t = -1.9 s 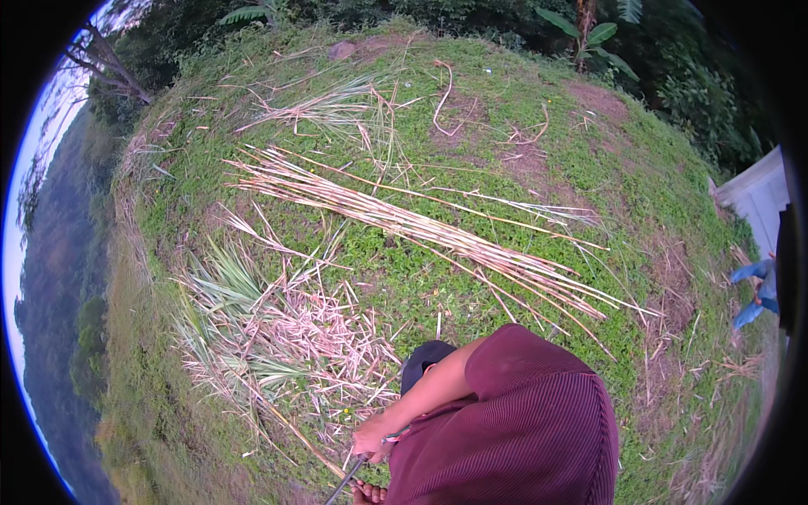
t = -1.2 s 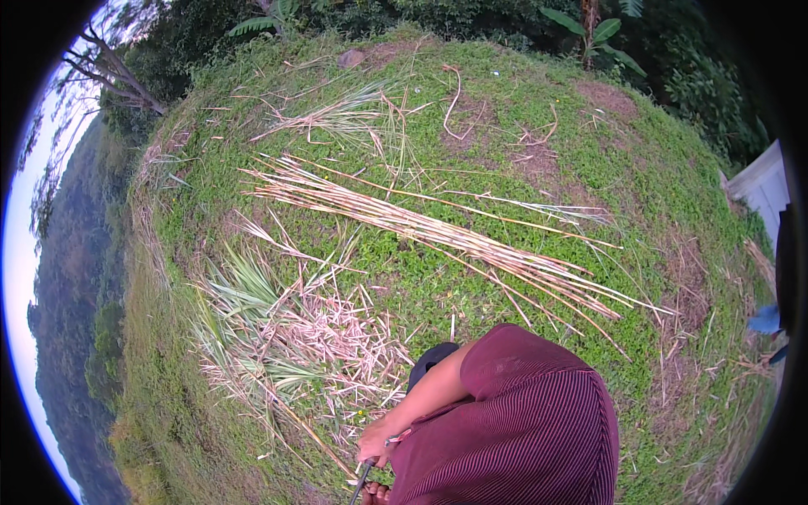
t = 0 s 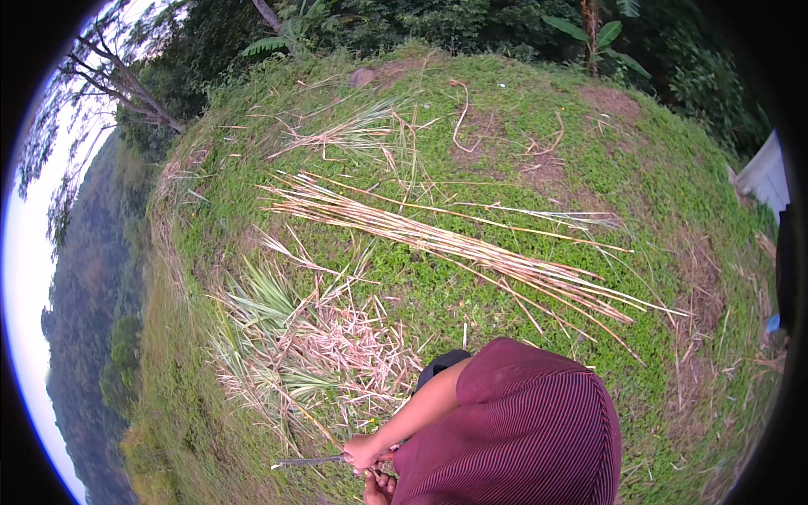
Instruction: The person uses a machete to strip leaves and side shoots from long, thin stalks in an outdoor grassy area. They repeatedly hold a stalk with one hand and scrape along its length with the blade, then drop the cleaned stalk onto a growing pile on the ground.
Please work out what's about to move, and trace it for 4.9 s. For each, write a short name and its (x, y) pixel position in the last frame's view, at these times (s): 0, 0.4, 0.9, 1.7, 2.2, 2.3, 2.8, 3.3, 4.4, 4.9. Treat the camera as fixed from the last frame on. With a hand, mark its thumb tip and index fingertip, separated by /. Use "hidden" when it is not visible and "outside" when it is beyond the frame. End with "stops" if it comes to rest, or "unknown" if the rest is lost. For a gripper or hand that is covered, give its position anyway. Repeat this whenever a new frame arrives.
machete: (321, 460) (320, 445) (327, 475) (351, 472) outside outside (358, 481) (355, 474) (329, 480) (330, 480)
long thin cane stalk: (328, 434) (343, 452) (322, 488) (346, 500) outside outside outside outside outside outside
left hand: (362, 468)/(370, 468) (372, 479)/(380, 479) outside/(374, 503) outside outside outside outside outside outside outside
right hand: (357, 472)/(359, 463) (353, 450)/(353, 450) (357, 462)/(357, 444) (368, 450)/(367, 438) (387, 482)/(376, 476) (380, 478)/(370, 471) (358, 444)/(347, 440) (352, 435)/(342, 431) (340, 451)/(334, 440) (336, 448)/(327, 438)

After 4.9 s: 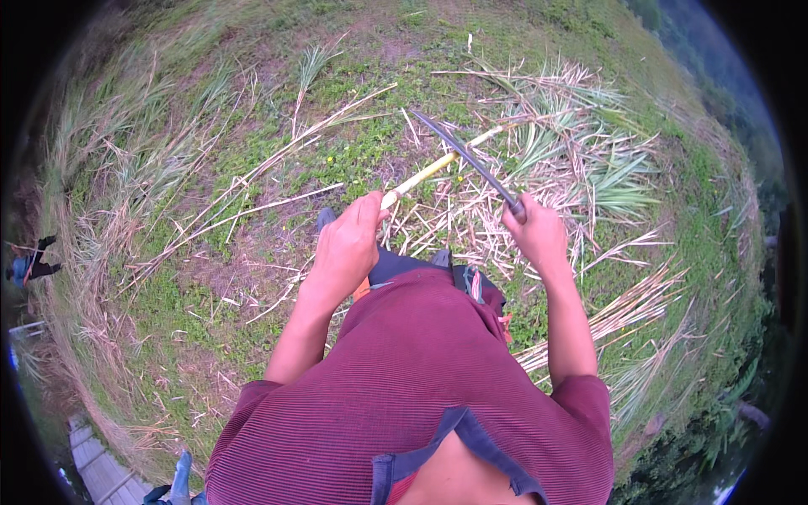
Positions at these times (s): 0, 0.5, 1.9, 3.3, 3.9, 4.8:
machete: (475, 162) (492, 186) (416, 194) (475, 191) (463, 192) (471, 165)
long thin cane stalk: (452, 157) (440, 164) (472, 178) (459, 185) (452, 182) (424, 195)
left hand: (374, 213)/(378, 195) (404, 200)/(399, 198) (413, 202)/(415, 219) (363, 217)/(366, 241) (353, 229)/(350, 246) (266, 262)/(259, 270)
right hand: (506, 212)/(521, 213) (499, 212)/(511, 212) (446, 249)/(459, 242) (484, 240)/(496, 240) (481, 234)/(494, 235) (433, 181)/(439, 188)

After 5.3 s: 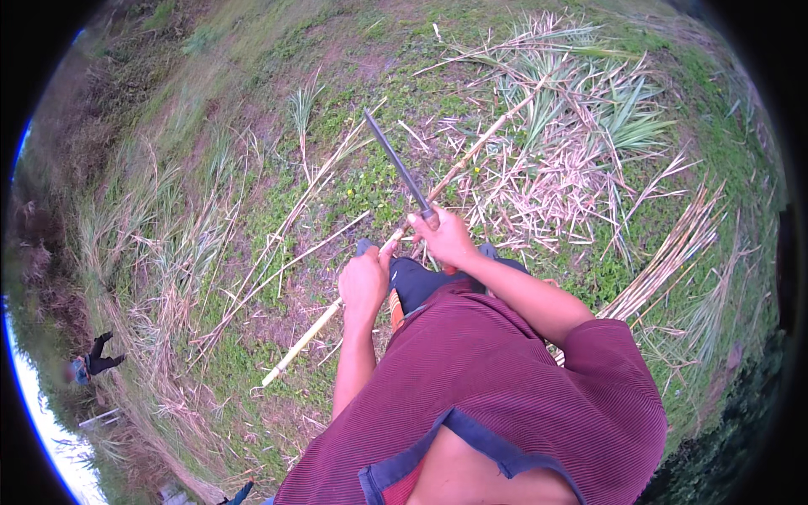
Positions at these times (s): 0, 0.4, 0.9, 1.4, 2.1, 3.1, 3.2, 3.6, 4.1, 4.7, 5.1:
machete: (407, 177) (458, 184) (499, 156) (498, 161) (490, 156) (413, 166) (415, 168) (364, 153) (419, 112) (518, 144) (420, 134)
long thin cane stalk: (417, 217) (394, 213) (387, 221) (380, 231) (372, 249) (348, 248) (351, 248) (355, 221) (396, 147) (440, 222) (399, 201)
left hand: (392, 246)/(374, 263) (337, 278)/(319, 301) (306, 313)/(290, 337) (297, 331)/(286, 354) (241, 405)/(250, 431) (253, 426)/(263, 450) (250, 430)/(267, 452) (262, 410)/(268, 420) (338, 258)/(339, 280) (326, 323)/(318, 343) (410, 208)/(395, 203)
right hand: (412, 224)/(423, 226) (479, 213)/(496, 215) (502, 182)/(515, 185) (501, 193)/(514, 199) (496, 185)/(507, 188) (385, 187)/(395, 186) (380, 194)/(391, 193) (347, 218)/(361, 213) (407, 178)/(415, 166) (481, 170)/(495, 172) (416, 192)/(429, 190)

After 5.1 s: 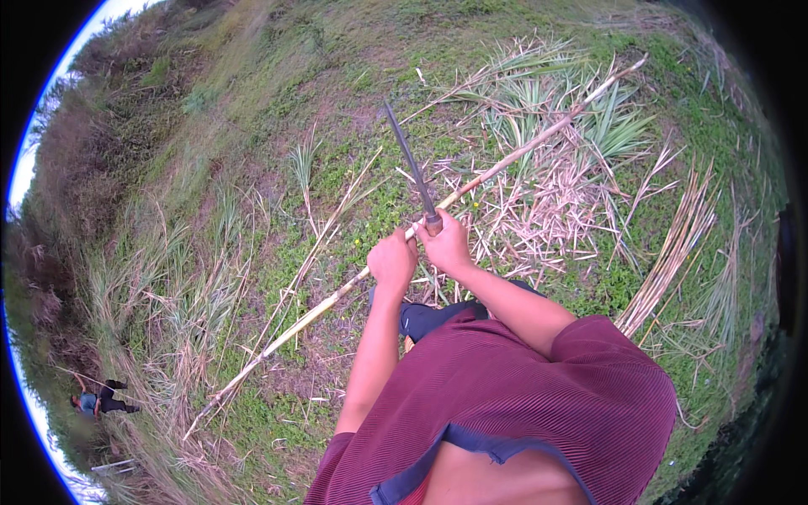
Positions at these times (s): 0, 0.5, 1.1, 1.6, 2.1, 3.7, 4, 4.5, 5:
machete: (415, 172) (469, 236) (516, 153) (520, 141) (560, 122) (516, 171) (517, 190) (583, 257) (520, 414)
long thin cane stalk: (404, 237) (440, 263) (440, 258) (438, 269) (440, 274) (429, 256) (446, 262) (423, 198) (492, 155)
left hand: (415, 242)/(401, 240) (447, 280)/(431, 288) (448, 278)/(436, 290) (429, 313)/(415, 328) (420, 321)/(414, 333) (389, 337)/(383, 355) (404, 329)/(390, 338) (389, 250)/(370, 255) (482, 173)/(461, 177)
right hand: (419, 226)/(431, 223) (519, 255)/(521, 253) (548, 198)/(550, 200) (556, 180)/(559, 177) (583, 168)/(587, 166) (500, 193)/(501, 197) (506, 214)/(506, 219) (557, 274)/(554, 280) (504, 399)/(499, 399)

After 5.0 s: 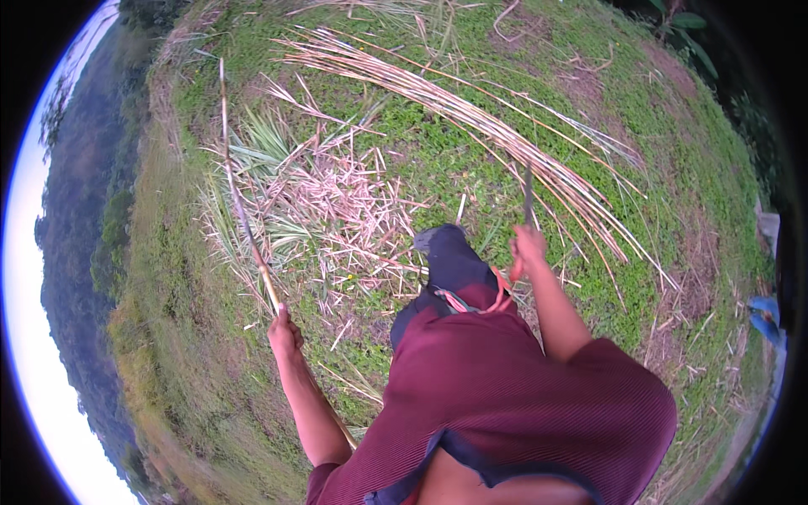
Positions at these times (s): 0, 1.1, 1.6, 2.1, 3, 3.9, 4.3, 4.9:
machete: (528, 205) (588, 143) (551, 124) (519, 229) (483, 243) (399, 303) (418, 396) (404, 388)
long thin cane stalk: (270, 290) outside outside outside (460, 72) hidden hidden hidden
right hand: (514, 227)/(516, 233) (571, 154)/(571, 160) (534, 137)/(535, 144) (495, 226)/(496, 241) (458, 234)/(456, 247) (393, 284)/(391, 285) (428, 388)/(426, 383) (414, 378)/(411, 377)

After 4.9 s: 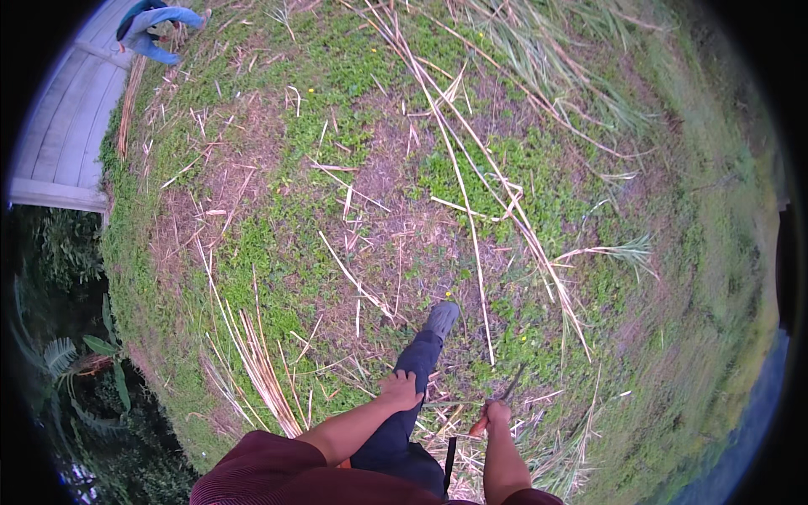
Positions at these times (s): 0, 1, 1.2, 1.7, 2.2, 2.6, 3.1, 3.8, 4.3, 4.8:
machete: (508, 391) (483, 369) (506, 431) outside outside outside outside outside outside outside
long thin cane stalk: (465, 196) (441, 198) (462, 269) (486, 395) (650, 384) hidden outside outside outside (556, 504)
left hand: (426, 394)/(413, 374) (421, 388)/(403, 367) (428, 390)/(408, 372) (479, 425)/(488, 437) outside unknown
right hand: (488, 398)/(490, 399) (465, 387)/(471, 390) (474, 455)/(483, 457) outside outside outside outside outside outside outside

